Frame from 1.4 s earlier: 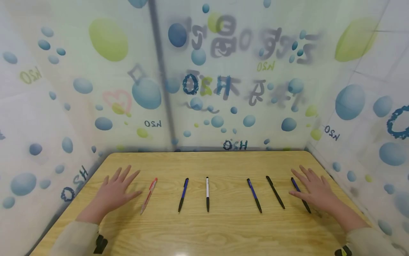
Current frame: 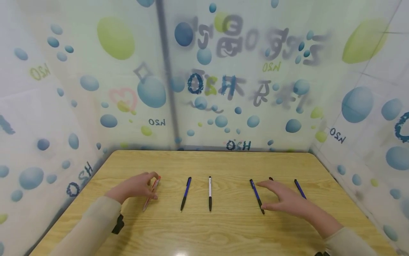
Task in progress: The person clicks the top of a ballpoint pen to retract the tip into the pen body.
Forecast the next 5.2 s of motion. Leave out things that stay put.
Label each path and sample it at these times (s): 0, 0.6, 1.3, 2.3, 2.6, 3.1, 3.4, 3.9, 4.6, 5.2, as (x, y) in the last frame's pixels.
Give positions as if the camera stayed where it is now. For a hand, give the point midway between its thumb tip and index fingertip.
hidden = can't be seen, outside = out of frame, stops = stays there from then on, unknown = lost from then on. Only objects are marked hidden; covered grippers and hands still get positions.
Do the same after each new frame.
red pen: (152, 193) (152, 192) (154, 193) (172, 186) (180, 182) (193, 173) (201, 170) (211, 168) (215, 169) (216, 171)
left hand: (155, 190) (153, 197) (152, 197) (166, 191) (175, 187) (188, 178) (196, 174) (207, 172) (211, 175) (213, 177)
right hand: (255, 194) (246, 205) (235, 202) (219, 183) (215, 178) (211, 170) (212, 162) (214, 154) stops

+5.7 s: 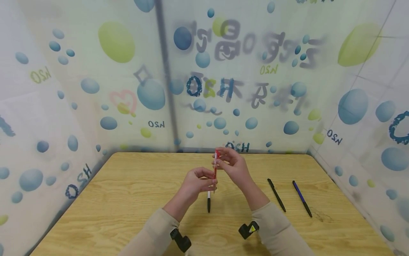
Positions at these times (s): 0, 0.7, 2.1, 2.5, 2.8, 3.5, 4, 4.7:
red pen: (215, 171) (216, 170) (180, 163) (169, 167) (162, 172) (152, 185) (150, 189) (151, 191)
left hand: (213, 177) (213, 178) (175, 171) (164, 174) (158, 180) (149, 192) (147, 197) (147, 199)
right hand: (212, 155) (213, 155) (236, 170) (242, 180) (247, 186) (255, 193) stops

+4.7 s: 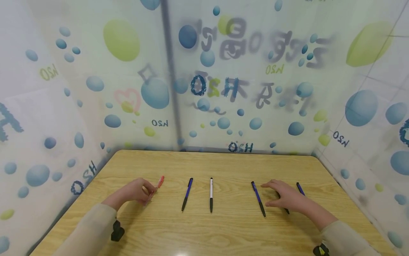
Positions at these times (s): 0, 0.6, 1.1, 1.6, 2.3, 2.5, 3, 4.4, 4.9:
blue pen with black grip: (187, 195) (187, 195) (187, 195) (187, 195) (187, 194) (189, 194) (191, 195) (206, 176) (212, 172)
left hand: (149, 197) (152, 186) (169, 185) (182, 187) (188, 200) (188, 201) (186, 201) (201, 181) (207, 178)
right hand: (259, 196) (256, 192) (246, 192) (236, 195) (227, 198) (227, 198) (224, 194) (214, 167) (216, 159)

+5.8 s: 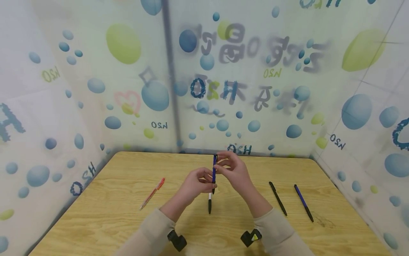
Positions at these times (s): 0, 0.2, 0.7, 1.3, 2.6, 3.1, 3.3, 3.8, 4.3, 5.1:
blue pen with black grip: (214, 174) (214, 174) (215, 172) (216, 171) (211, 174) (198, 180) (193, 181) (185, 187) (182, 194) (177, 193)
left hand: (212, 181) (213, 181) (213, 181) (213, 182) (206, 183) (191, 182) (186, 184) (180, 190) (178, 199) (177, 195)
right hand: (212, 160) (212, 160) (213, 158) (215, 158) (219, 159) (226, 171) (229, 178) (235, 192) (236, 196) (235, 196)

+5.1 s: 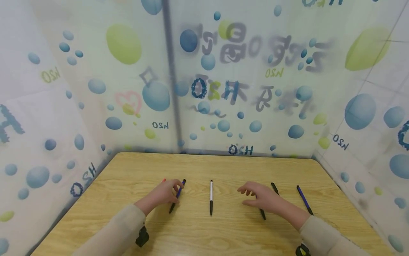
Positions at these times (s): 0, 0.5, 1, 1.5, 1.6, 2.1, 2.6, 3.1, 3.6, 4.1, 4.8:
white pen with black grip: (212, 198) (212, 198) (212, 198) (213, 196) (214, 197) (217, 191) (217, 178) (222, 172) (222, 173) (225, 175) (225, 175)
left hand: (178, 196) (196, 193) (212, 202) (213, 208) (213, 209) (210, 201) (212, 187) (217, 183) (218, 182) (223, 184) (223, 184)
right hand: (237, 197) (233, 192) (228, 194) (227, 197) (227, 197) (225, 186) (226, 167) (224, 158) stops

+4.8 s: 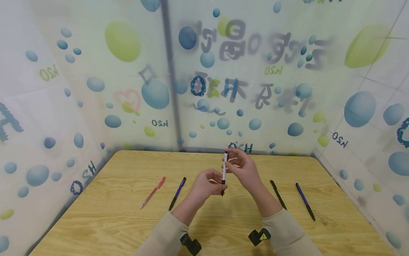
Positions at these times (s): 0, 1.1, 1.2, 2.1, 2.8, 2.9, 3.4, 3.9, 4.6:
white pen with black grip: (224, 173) (225, 172) (225, 172) (210, 180) (204, 192) (204, 193) (203, 194) stops
left hand: (222, 182) (222, 183) (222, 183) (206, 187) (203, 197) (203, 197) (202, 198) (202, 198) (211, 191)
right hand: (221, 157) (222, 156) (222, 156) (236, 173) (242, 190) (243, 191) (246, 193) (251, 192) (253, 196)

